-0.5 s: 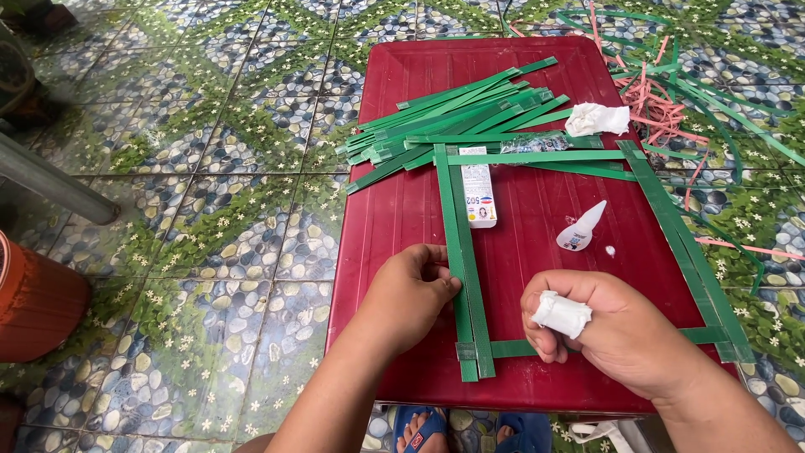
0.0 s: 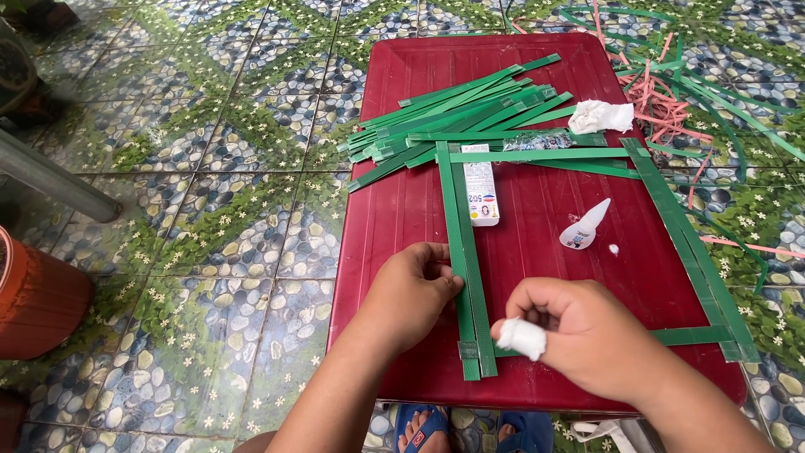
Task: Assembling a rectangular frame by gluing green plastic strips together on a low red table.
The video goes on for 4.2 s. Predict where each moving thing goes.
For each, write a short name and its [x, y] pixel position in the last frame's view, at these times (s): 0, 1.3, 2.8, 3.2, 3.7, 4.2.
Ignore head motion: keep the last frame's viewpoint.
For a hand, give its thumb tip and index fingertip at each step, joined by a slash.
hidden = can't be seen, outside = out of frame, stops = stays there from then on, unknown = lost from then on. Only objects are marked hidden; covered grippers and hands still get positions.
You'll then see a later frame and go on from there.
green plastic strip frame: [458, 226] [465, 222] [463, 206] [463, 206] [455, 277] [452, 157]
small white glue bottle: [582, 228] [582, 228] [593, 220] [602, 218] [658, 193] [689, 184]
left hand: [456, 277]/[456, 258] [480, 307]/[467, 329] [461, 267]/[429, 281] [513, 272]/[505, 240] [521, 146]/[526, 137] [491, 216]/[478, 184]
right hand: [492, 337]/[509, 336] [509, 337]/[505, 333] [589, 246]/[596, 223] [594, 235]/[590, 231] [643, 208]/[646, 192] [670, 199]/[667, 184]

